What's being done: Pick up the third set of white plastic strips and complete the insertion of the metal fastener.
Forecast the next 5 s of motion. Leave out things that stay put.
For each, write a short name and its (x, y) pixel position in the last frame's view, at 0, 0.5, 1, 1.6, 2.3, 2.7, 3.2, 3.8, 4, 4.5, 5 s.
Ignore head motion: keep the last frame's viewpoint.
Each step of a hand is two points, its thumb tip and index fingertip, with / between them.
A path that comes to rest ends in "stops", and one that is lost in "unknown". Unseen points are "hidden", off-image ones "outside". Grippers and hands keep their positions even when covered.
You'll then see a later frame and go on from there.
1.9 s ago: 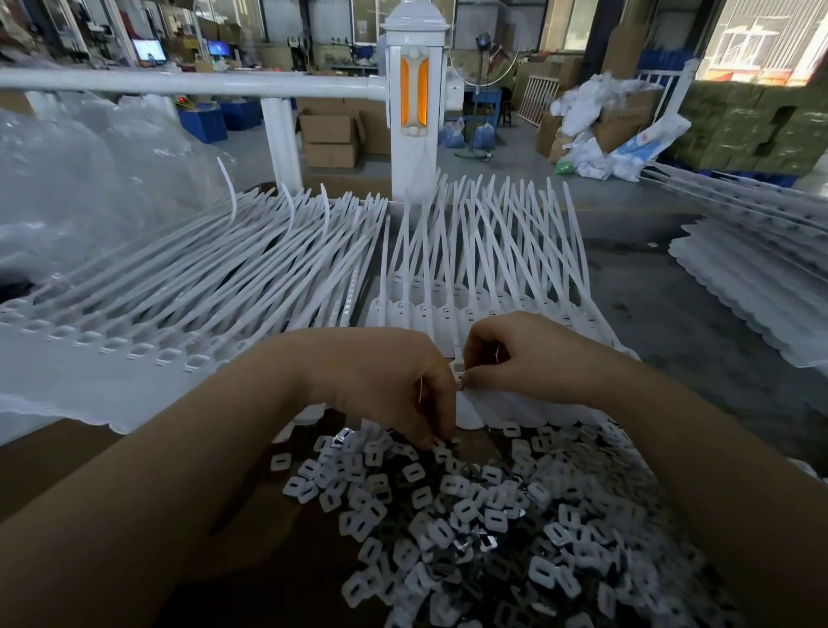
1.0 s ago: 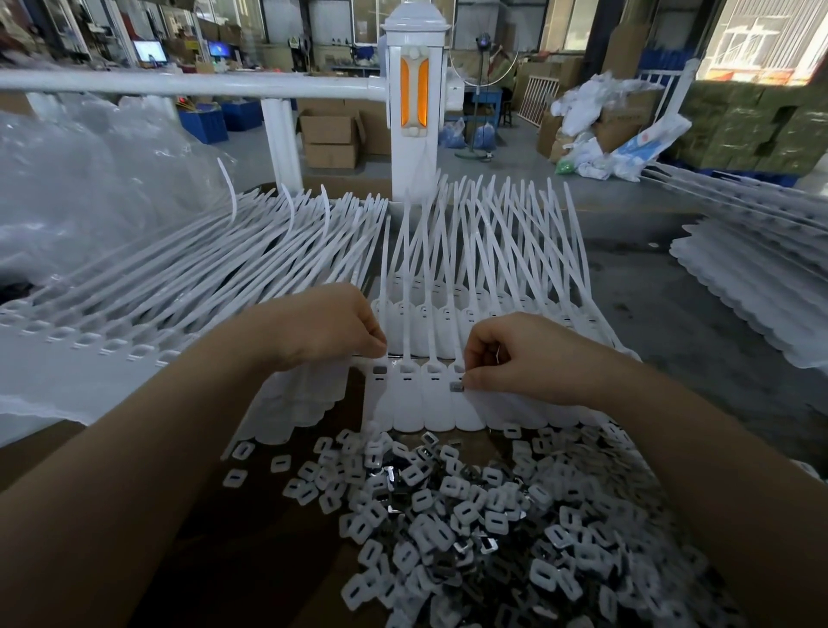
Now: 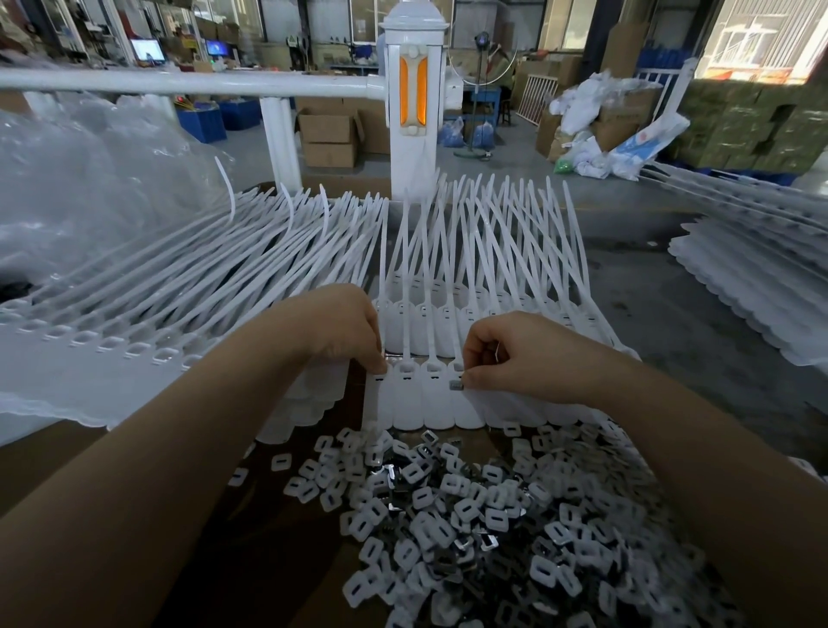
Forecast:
small metal fastener: hidden hidden hidden hidden (466, 456) (441, 410) (440, 422) (446, 363) (449, 357) (448, 352) (443, 344)
left hand: (389, 369)/(377, 358) (389, 367)/(380, 357) (438, 438)/(451, 425) (476, 471)/(488, 455) (471, 442)/(458, 448) (438, 405)/(420, 416) (435, 406)/(428, 422) (433, 369)/(434, 373) (445, 352)/(444, 371) (442, 361)/(437, 368) (437, 340)/(438, 364)
right hand: (455, 375)/(463, 371) (447, 385)/(454, 376) (447, 385)/(447, 376) (453, 381)/(449, 375) (447, 378)/(446, 374) (456, 420)/(451, 399) (445, 431)/(443, 414) (450, 359)/(451, 371) (453, 347)/(452, 359) (455, 346)/(450, 344) (444, 346)/(444, 346)

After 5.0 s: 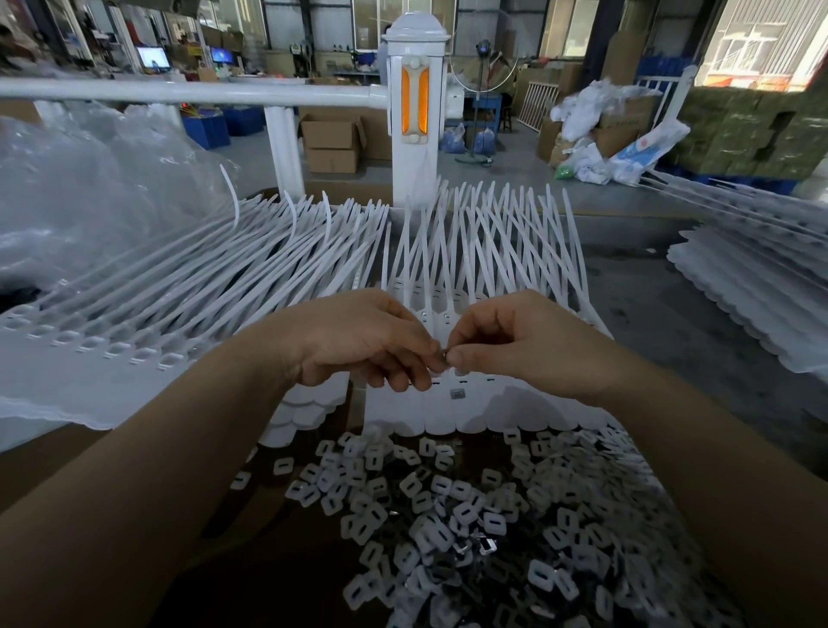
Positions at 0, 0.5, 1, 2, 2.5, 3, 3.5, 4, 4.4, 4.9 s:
small metal fastener: (444, 354) (444, 346) (408, 374) (409, 375) hidden hidden hidden hidden hidden hidden
small metal fastener: hidden hidden hidden hidden hidden (442, 458) (433, 356) (414, 361) (408, 377) hidden
left hand: (439, 350)/(439, 373) (439, 339)/(437, 351) (401, 365)/(396, 372) (411, 365)/(392, 370) (414, 372)/(400, 371) (416, 374)/(401, 371) (433, 354)/(436, 372) (410, 350)/(411, 355) (417, 359)/(414, 363) (411, 372)/(403, 368)
right hand: (445, 355)/(445, 355) (449, 341)/(447, 350) (456, 363)/(458, 371) (454, 367)/(456, 375) (453, 383)/(455, 382) (432, 462)/(425, 449) (433, 364)/(441, 353) (449, 376)/(453, 369) (448, 387)/(450, 382) (446, 390)/(448, 385)

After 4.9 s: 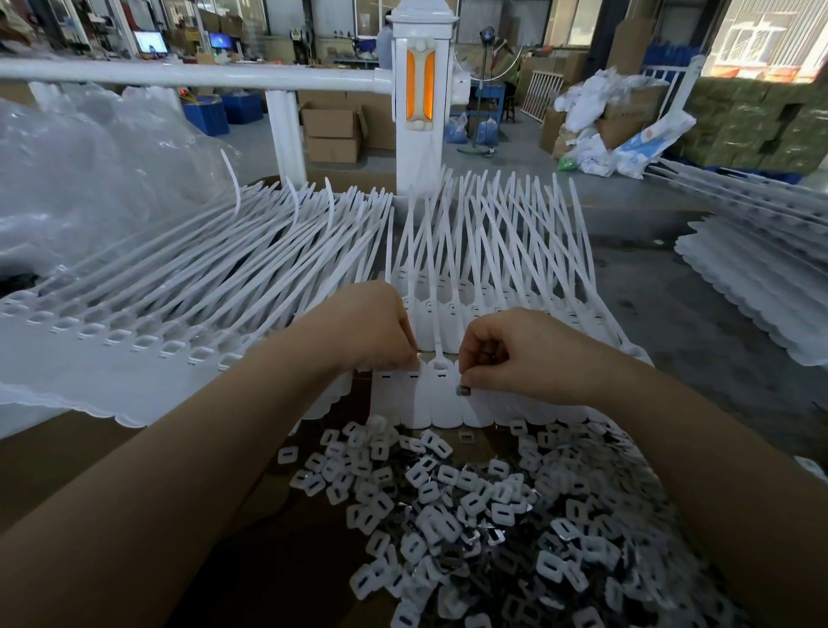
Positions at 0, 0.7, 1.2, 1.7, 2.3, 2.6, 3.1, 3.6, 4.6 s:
small metal fastener: hidden hidden hidden hidden hidden (426, 414) (457, 370) (451, 358) (451, 371)
left hand: (420, 358)/(411, 355) (423, 363)/(409, 356) (422, 361)/(408, 357) (423, 362)/(409, 358) (424, 360)/(410, 356) (426, 357)/(414, 353) (440, 379)/(437, 381) (450, 370)/(447, 377) (446, 373)/(438, 380)
right hand: (456, 376)/(458, 371) (466, 419)/(465, 407) (444, 470)/(424, 457) (455, 465)/(432, 460) (419, 461)/(400, 447) (428, 412)/(417, 406) (458, 372)/(453, 373) (452, 349)/(449, 357) (445, 384)/(448, 359)

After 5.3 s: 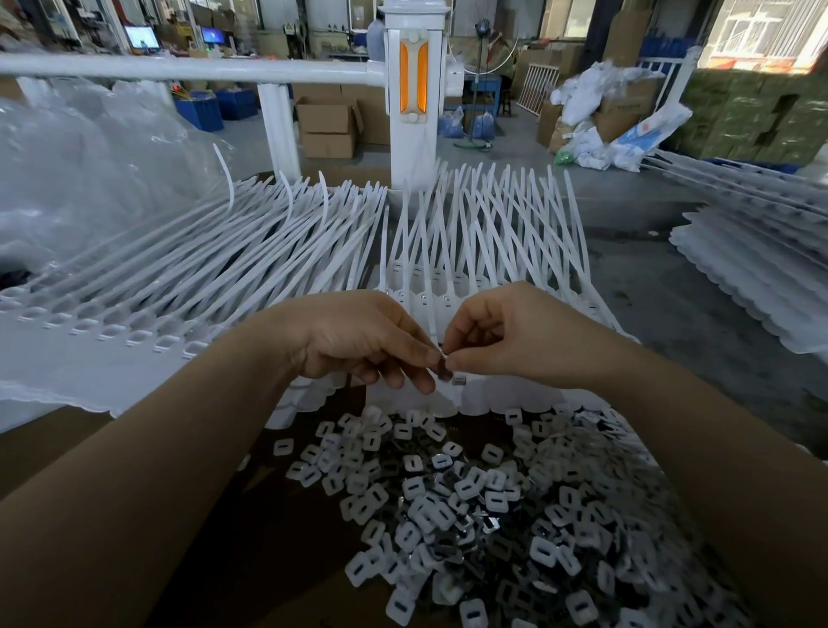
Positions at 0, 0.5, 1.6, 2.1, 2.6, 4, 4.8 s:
small metal fastener: (442, 359) hidden (445, 353) (446, 345) (437, 328) (442, 355) hidden
left hand: (440, 365)/(442, 373) (435, 383)/(428, 373) (441, 364)/(433, 365) (432, 358)/(438, 360) (437, 321)/(429, 331) (448, 353)/(458, 351) (469, 397)/(467, 384)
right hand: (441, 364)/(442, 353) (455, 361)/(454, 358) (448, 378)/(446, 346) (445, 351)/(450, 349) (470, 345)/(474, 341) (470, 351)/(470, 350) (470, 353)/(469, 351)

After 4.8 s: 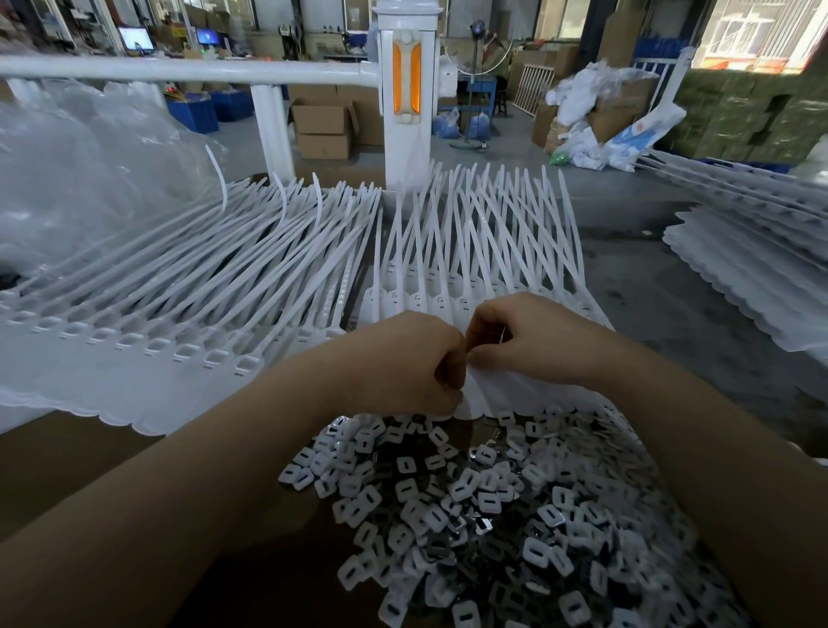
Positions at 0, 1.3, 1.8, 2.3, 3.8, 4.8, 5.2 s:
left hand: (462, 397)/(459, 384) (439, 358)/(434, 344) (437, 355)/(436, 346) (433, 355)/(455, 345) (424, 355)/(441, 342) (420, 312)/(421, 318) (430, 339)/(424, 343)
right hand: (463, 353)/(462, 351) (454, 335)/(458, 348) (461, 342)/(472, 354) (461, 335)/(466, 346) (432, 440)/(418, 425) (461, 338)/(459, 336) (458, 351)/(457, 347)

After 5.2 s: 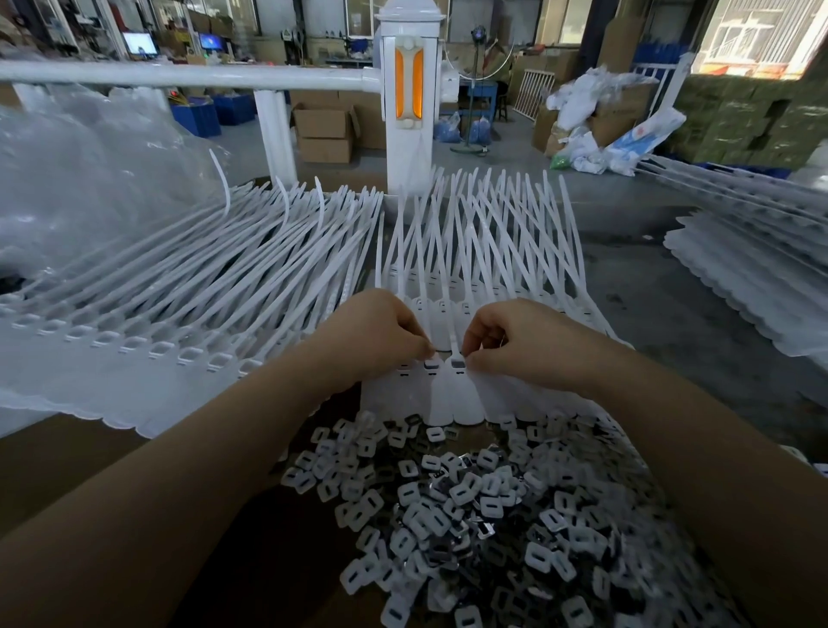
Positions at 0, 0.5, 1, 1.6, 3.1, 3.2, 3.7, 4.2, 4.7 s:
small metal fastener: hidden hidden hidden hidden (463, 375) (452, 361) (450, 339) (459, 336) (459, 340)
left hand: (434, 344)/(429, 348) (437, 355)/(432, 352) (423, 367)/(426, 371) (459, 436)/(447, 424) (464, 378)/(455, 391) (454, 352)/(451, 366) (445, 329)/(444, 344) (457, 328)/(454, 331) (459, 335)/(452, 345)
right hand: (463, 357)/(461, 353) (463, 358)/(462, 355) (464, 360)/(465, 355) (466, 359)/(467, 355) (463, 341)/(461, 341) (458, 332)/(455, 328) (453, 344)/(445, 326) (461, 339)/(455, 328) (471, 323)/(466, 318)

